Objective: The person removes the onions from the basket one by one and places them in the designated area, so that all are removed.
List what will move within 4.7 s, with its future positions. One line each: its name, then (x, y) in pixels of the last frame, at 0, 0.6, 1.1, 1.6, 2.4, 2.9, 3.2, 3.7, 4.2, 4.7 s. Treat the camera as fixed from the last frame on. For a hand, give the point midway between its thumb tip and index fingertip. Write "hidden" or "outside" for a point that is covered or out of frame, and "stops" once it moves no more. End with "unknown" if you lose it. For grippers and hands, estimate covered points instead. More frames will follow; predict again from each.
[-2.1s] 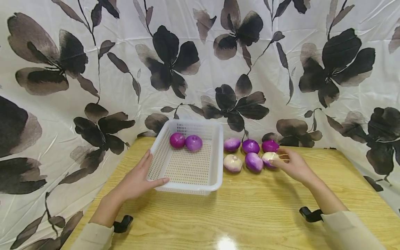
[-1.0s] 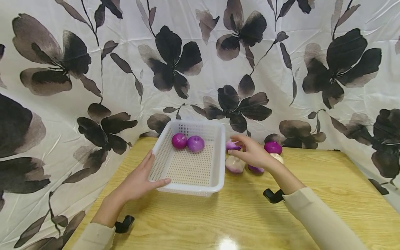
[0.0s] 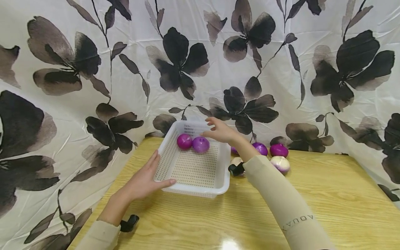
large purple onion: (201, 145) (201, 145) (200, 145) (197, 150) (191, 152) (191, 143) (197, 145) (213, 150) (226, 154) (240, 163)
right hand: (198, 127) (198, 133) (198, 141) (193, 147) (185, 149) (185, 141) (191, 143) (207, 147) (220, 151) (235, 158)

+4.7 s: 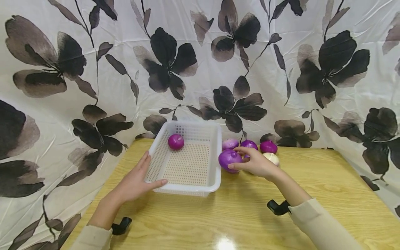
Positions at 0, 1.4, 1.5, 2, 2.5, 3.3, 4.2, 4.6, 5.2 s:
large purple onion: (230, 160) (246, 184) stops
right hand: (225, 156) (240, 180) (240, 180) (242, 181) (247, 181) (241, 172) (188, 141) (177, 130) (170, 139)

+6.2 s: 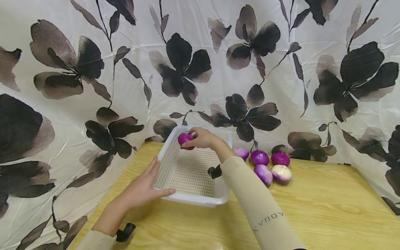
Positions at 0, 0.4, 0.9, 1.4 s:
small magenta onion: (186, 141) (199, 148) (223, 156) hidden
right hand: (180, 140) (193, 148) (216, 157) unknown

